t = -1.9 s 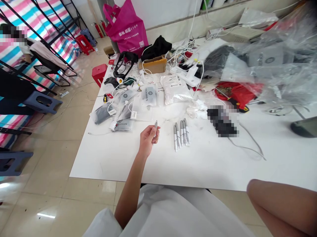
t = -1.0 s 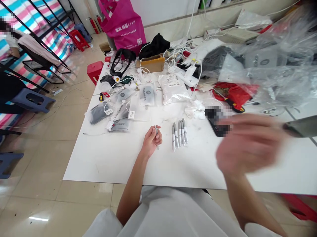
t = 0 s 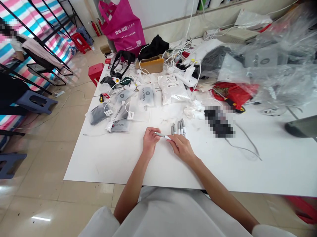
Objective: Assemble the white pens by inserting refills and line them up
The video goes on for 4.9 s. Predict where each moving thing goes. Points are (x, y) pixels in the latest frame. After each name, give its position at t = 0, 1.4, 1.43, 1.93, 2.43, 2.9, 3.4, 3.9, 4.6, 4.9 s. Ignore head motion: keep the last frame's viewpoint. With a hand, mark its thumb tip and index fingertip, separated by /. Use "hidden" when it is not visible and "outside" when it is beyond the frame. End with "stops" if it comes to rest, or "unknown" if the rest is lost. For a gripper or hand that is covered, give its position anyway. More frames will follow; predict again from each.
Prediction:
white pen with grey grip: (165, 136) (164, 134) (164, 134) (163, 132) (166, 135) (160, 135) (151, 133) (152, 133) (147, 132) (150, 132)
left hand: (160, 135)/(157, 131) (156, 129)/(155, 134) (155, 129)/(155, 133) (148, 128)/(150, 131) (161, 132)/(160, 133) (159, 134)/(160, 132) (148, 128)/(156, 126) (149, 129)/(155, 132) (147, 128)/(151, 130) (147, 127)/(156, 130)
right hand: (169, 141)/(167, 138) (173, 138)/(168, 132) (174, 138)/(168, 132) (178, 137)/(171, 131) (170, 139)/(168, 133) (163, 137)/(166, 129) unknown

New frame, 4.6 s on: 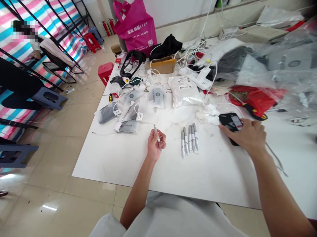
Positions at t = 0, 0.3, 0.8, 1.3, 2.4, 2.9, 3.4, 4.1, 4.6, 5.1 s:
white pen with grey grip: (157, 135) (160, 135) (164, 135) (171, 139) (180, 138) (179, 139) (179, 139) (180, 142) stops
left hand: (157, 131)/(161, 133) (158, 130)/(166, 133) (164, 132)/(170, 131) (170, 137)/(171, 135) (170, 136)/(170, 132) (172, 137)/(171, 135) (174, 140)/(172, 137) (175, 141)/(172, 132) (173, 139)/(172, 133) (171, 137)/(171, 135)
right hand: (222, 125)/(241, 120) (222, 124)/(239, 120) (190, 135)/(193, 128) (176, 148)/(175, 143) (185, 143)/(183, 139) (183, 143)/(182, 139) stops

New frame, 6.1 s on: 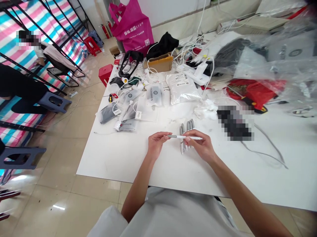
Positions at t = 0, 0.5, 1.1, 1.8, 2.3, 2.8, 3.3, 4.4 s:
white pen with grey grip: (183, 137) (199, 135) (204, 135) (202, 131) (198, 133) (197, 125) stops
white pen barrel with refill: (181, 144) (181, 144) (181, 144) (179, 141) (178, 135) (176, 130) (176, 134) (180, 133)
grey pen grip section: (181, 130) (181, 130) (181, 130) (179, 130) (171, 127) (162, 125) (168, 128) (167, 129)
left hand: (170, 137)/(169, 134) (150, 164)/(159, 164) (149, 190)/(155, 202) (180, 136)/(178, 129) (176, 132)/(176, 130) (164, 127)/(164, 124) (166, 127)/(168, 122) (168, 127)/(164, 129)
right hand: (185, 138)/(183, 136) (234, 120)/(219, 134) (244, 124)/(227, 135) (207, 141)/(200, 136) (197, 143)/(198, 132) (191, 141)/(195, 128) (176, 134)/(173, 134) (178, 135)/(178, 134)

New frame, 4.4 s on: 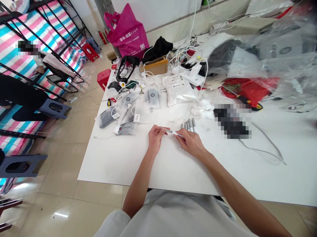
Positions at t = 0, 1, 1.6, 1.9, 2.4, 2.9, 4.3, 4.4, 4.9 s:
grey pen grip section: (165, 130) (155, 127) (153, 127) (155, 126) (157, 128) (165, 130) (160, 127) (159, 127) (163, 129)
left hand: (166, 128)/(162, 131) (152, 124)/(154, 127) (150, 124)/(151, 123) (152, 124)/(152, 123) (159, 126)/(157, 125) (171, 133)/(169, 131) (164, 128)/(164, 126) (164, 128)/(163, 125) (168, 130)/(166, 126)
right hand: (176, 136)/(176, 135) (180, 133)/(177, 132) (181, 132)/(178, 131) (180, 133)/(177, 132) (179, 134)/(177, 133) (176, 136)/(173, 133) (179, 134)/(177, 134) stops

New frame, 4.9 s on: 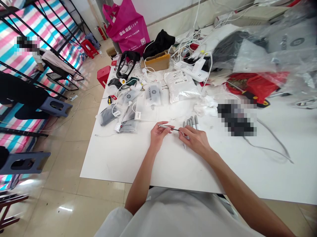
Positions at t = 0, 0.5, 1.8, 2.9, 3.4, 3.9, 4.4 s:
grey pen grip section: (164, 126) (157, 124) (158, 114) (161, 127) (163, 130) (160, 128) (168, 129)
left hand: (170, 128)/(168, 124) (159, 123)/(162, 119) (162, 117)/(161, 112) (164, 129)/(163, 125) (166, 129)/(163, 126) (164, 127)/(162, 125) (170, 131)/(169, 129)

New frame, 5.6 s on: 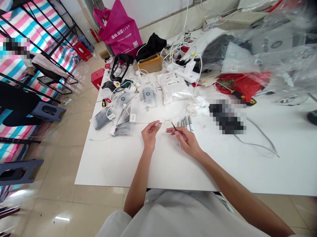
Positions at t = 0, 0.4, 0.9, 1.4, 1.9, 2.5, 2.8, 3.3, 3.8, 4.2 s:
left hand: (161, 124)/(159, 121) (159, 125)/(157, 122) (156, 125)/(157, 123) (158, 126)/(157, 122) (160, 127)/(157, 122) (158, 126)/(158, 123) (157, 125)/(159, 123) stops

